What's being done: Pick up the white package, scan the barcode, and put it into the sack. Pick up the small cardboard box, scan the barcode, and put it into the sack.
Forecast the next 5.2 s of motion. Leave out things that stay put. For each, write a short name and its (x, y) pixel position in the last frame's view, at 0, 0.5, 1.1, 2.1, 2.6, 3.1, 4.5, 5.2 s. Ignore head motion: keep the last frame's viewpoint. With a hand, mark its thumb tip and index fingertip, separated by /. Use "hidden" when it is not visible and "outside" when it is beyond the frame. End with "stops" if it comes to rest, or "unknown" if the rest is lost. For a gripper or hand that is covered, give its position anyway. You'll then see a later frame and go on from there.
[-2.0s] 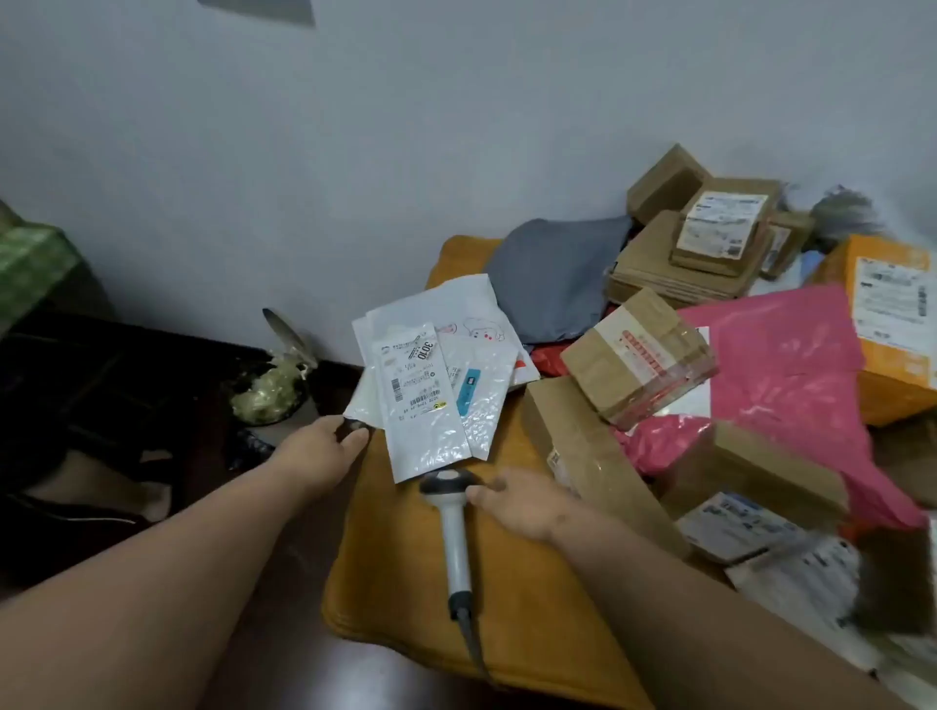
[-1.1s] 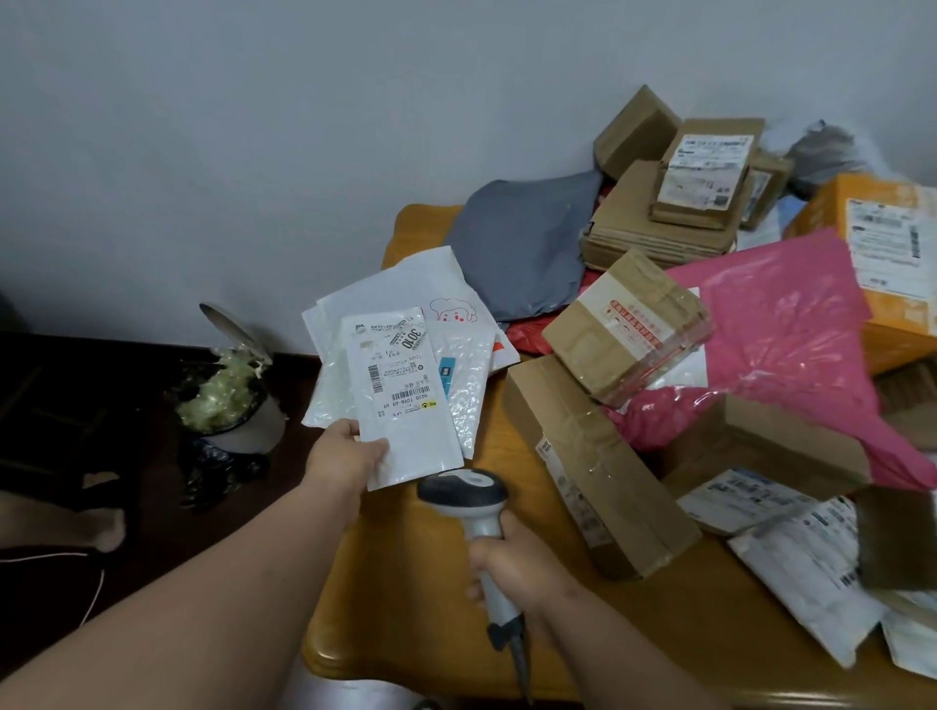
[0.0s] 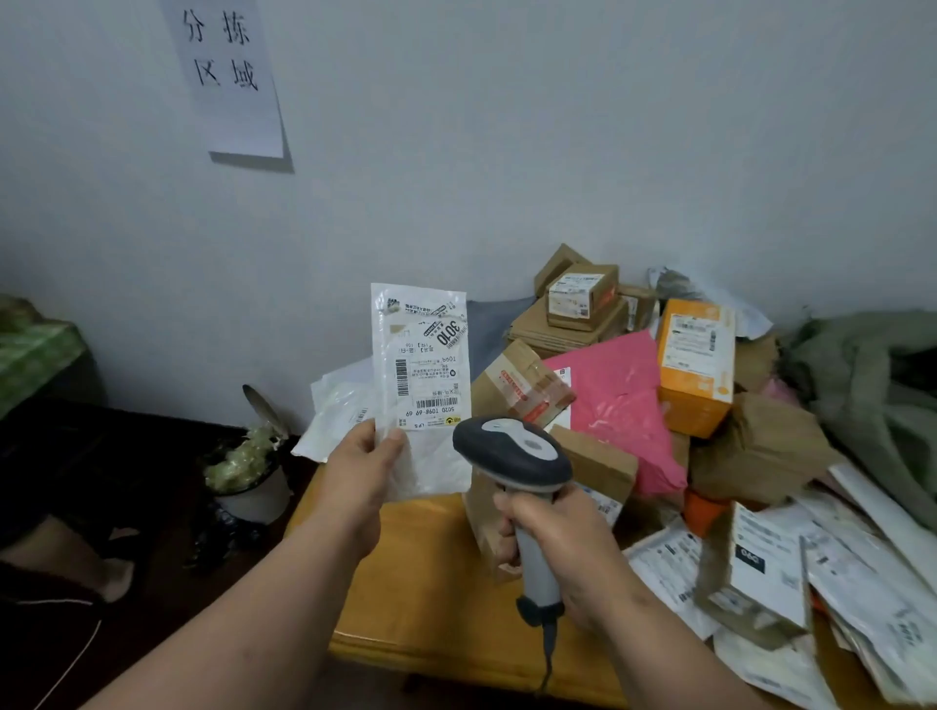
gray handheld barcode scanner: (527, 502) (568, 507) (561, 522) (936, 539) outside outside (907, 581) outside
white bubble mailer marked 3010: (422, 389) (450, 376) (449, 382) (793, 418) outside outside (931, 404) (931, 404)
small cardboard box labeled 060: (754, 574) (754, 574) (754, 574) (754, 574) hidden hidden (743, 567) (782, 530)
left hand: (399, 431)/(407, 429) (421, 419)/(430, 414) (416, 425)/(424, 416) (737, 444)/(769, 428) outside outside (735, 540)/(691, 525) (837, 575)/(748, 535)
right hand: (491, 498)/(494, 495) (526, 492)/(520, 484) (520, 500)/(518, 489) (866, 519)/(867, 506) outside outside (844, 559)/(843, 553) (891, 559)/(880, 550)

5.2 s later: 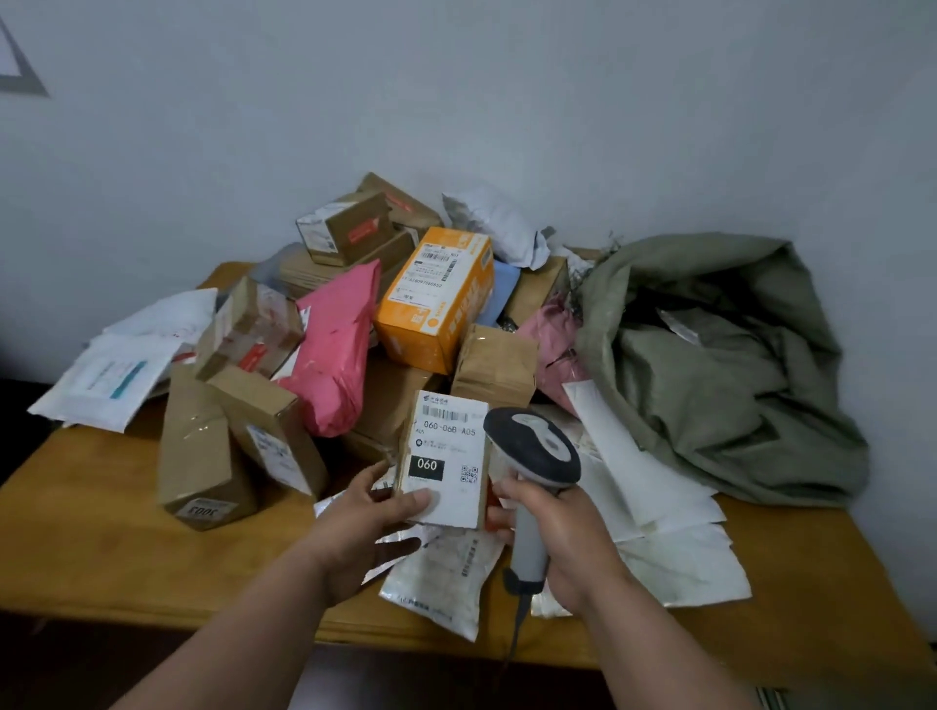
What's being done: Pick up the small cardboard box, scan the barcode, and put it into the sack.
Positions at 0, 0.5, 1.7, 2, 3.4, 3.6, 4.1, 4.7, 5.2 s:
gray handheld barcode scanner: (531, 490) (522, 470) (540, 466) (587, 456) (701, 317) (694, 323) (712, 309) (583, 381) (569, 379)
small cardboard box labeled 060: (444, 461) (424, 410) (442, 410) (484, 402) (667, 313) stops
left hand: (431, 502)/(406, 468) (415, 464)/(399, 418) (439, 463)/(411, 413) (479, 455)/(446, 406) (664, 318)/(648, 311) (662, 327)/(648, 328) (636, 296)/(637, 295) (469, 371)/(447, 353) (470, 352)/(477, 360)
right hand: (496, 483)/(495, 475) (479, 449)/(479, 482) (499, 445)/(499, 487) (546, 435)/(546, 468) (690, 295)/(685, 310) (680, 305)/(679, 314) (682, 292)/(679, 305) (551, 366)/(554, 373) (546, 361)/(549, 353)

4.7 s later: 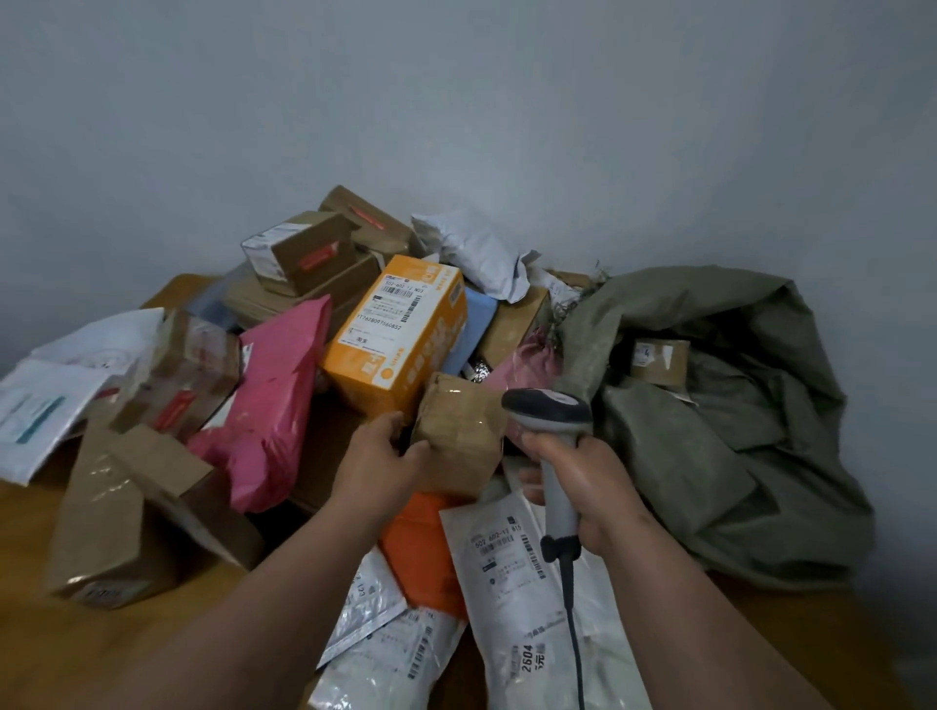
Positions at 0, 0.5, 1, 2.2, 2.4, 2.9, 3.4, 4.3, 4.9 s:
gray handheld barcode scanner: (555, 457) (541, 447) (598, 505) outside outside outside (728, 645) (886, 408) (804, 397)
taped brown cardboard box: (458, 432) (467, 431) (480, 475) (457, 488) (464, 480) (470, 486) (553, 499) (779, 390) (726, 385)
left hand: (424, 436)/(401, 408) (427, 411)/(435, 419) (430, 428)/(446, 455) (451, 659)/(409, 519) (462, 661)/(402, 490) (476, 679)/(406, 494) (538, 657)/(475, 484) (788, 348)/(771, 366) (702, 353)/(690, 341)
right hand: (518, 436)/(521, 444) (514, 425)/(519, 414) (568, 496)/(544, 484) (589, 676)/outside (607, 690)/outside (618, 704)/outside (663, 616)/(667, 616) (856, 382)/(855, 381) (780, 376)/(783, 377)

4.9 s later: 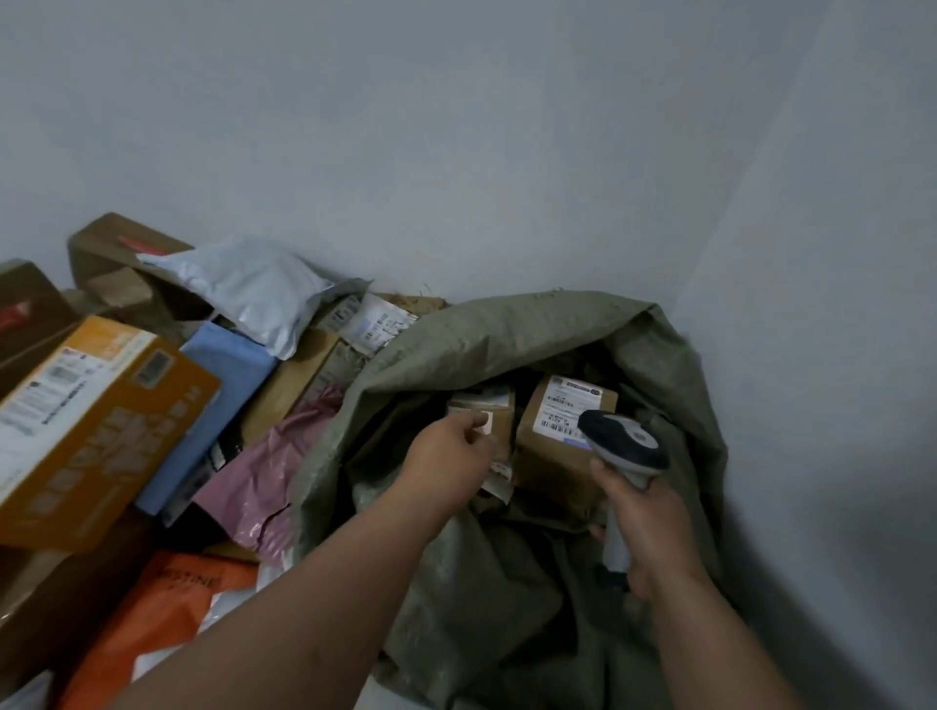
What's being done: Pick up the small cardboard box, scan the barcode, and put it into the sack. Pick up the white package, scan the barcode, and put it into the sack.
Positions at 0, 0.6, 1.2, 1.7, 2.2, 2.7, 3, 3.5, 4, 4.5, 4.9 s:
gray handheld barcode scanner: (622, 483) outside outside outside outside outside outside outside outside outside outside
white mailer marked 2604: outside outside outside outside outside outside (219, 692) (201, 643) (190, 650) (210, 627) (345, 561)
left hand: (484, 432)/(486, 408) (163, 584)/(179, 590) outside outside outside outside outside outside outside outside outside/(201, 677)
right hand: (592, 456)/(605, 451) (269, 666)/(289, 690) outside outside outside outside outside outside outside outside outside

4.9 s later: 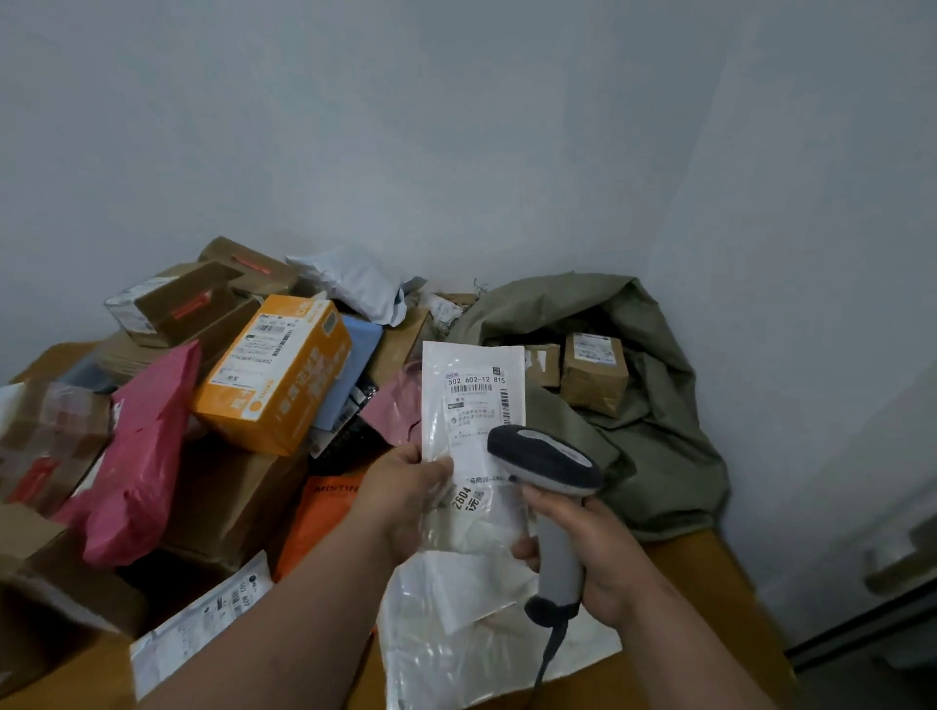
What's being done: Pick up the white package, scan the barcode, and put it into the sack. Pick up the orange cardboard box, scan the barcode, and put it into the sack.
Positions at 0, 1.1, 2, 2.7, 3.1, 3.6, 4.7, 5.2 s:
gray handheld barcode scanner: (550, 509) (565, 341) (441, 452) (333, 394) (318, 392) (345, 411) (345, 462) (377, 470)
white mailer marked 2604: (473, 444) (558, 320) stops
orange cardboard box: (274, 372) (274, 372) (274, 372) (283, 366) (286, 372) (287, 372) (285, 417) (301, 424)
olive green woven sack: (593, 403) (569, 397) (589, 404) stops
left hand: (452, 467)/(453, 456) (475, 287)/(454, 259) (328, 446)/(322, 429) (245, 393)/(211, 377) (239, 372)/(223, 375) (239, 394)/(223, 404) (286, 519)/(210, 417) (307, 522)/(234, 422)
right hand: (517, 494)/(512, 489) (541, 327)/(542, 334) (405, 439)/(406, 451) (303, 382)/(305, 396) (292, 373)/(306, 370) (306, 389)/(345, 380) (302, 442)/(286, 447) (331, 452)/(331, 459)

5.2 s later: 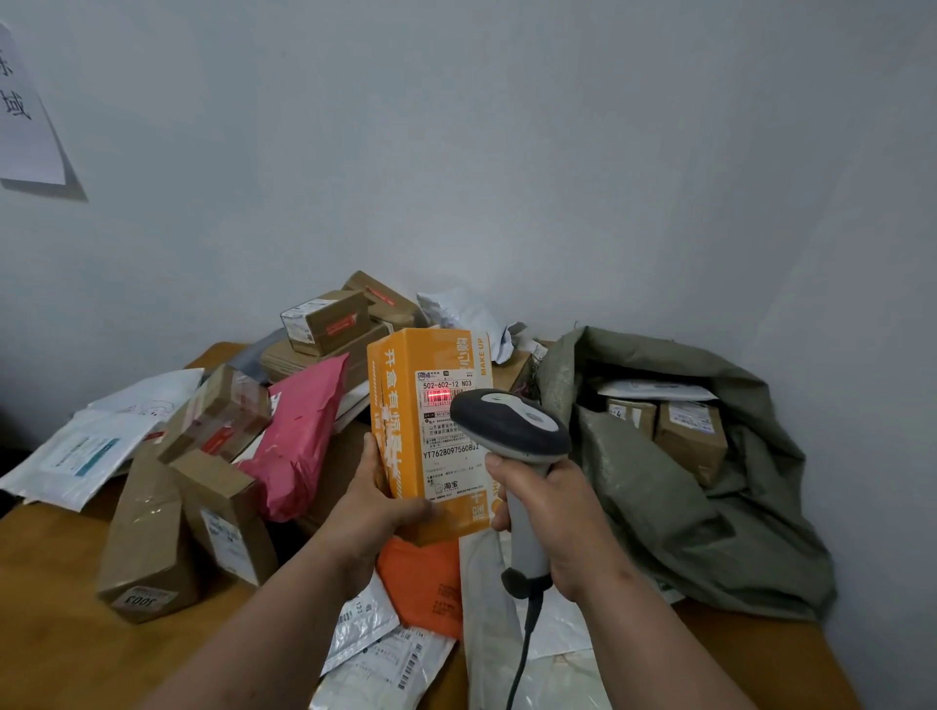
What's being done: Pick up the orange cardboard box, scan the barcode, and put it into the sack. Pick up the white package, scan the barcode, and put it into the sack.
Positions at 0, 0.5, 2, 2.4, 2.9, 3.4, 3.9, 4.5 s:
gray handheld barcode scanner: (521, 476) (557, 471) (659, 390) (630, 390) (649, 389) (648, 534) (664, 562) (655, 535)
orange cardboard box: (432, 433) (462, 434) (595, 364) stops
white mailer with green print: (581, 535) (581, 535) (581, 535) (581, 535) (581, 535) (581, 535) (581, 540) (541, 506)
olive green woven sack: (685, 466) (685, 466) (671, 454) (677, 429) stops
left hand: (440, 514)/(389, 421) (465, 516)/(426, 438) (570, 380)/(577, 384) (570, 335)/(577, 344) (521, 366)/(523, 374) (541, 525)/(536, 538) (566, 536)/(568, 525) (494, 468)/(477, 442)
right hand: (484, 455)/(486, 460) (527, 456)/(524, 455) (638, 380)/(642, 375) (612, 379)/(610, 382) (625, 373)/(624, 385) (619, 512)/(623, 527) (636, 540)/(641, 544) (618, 529)/(630, 517)

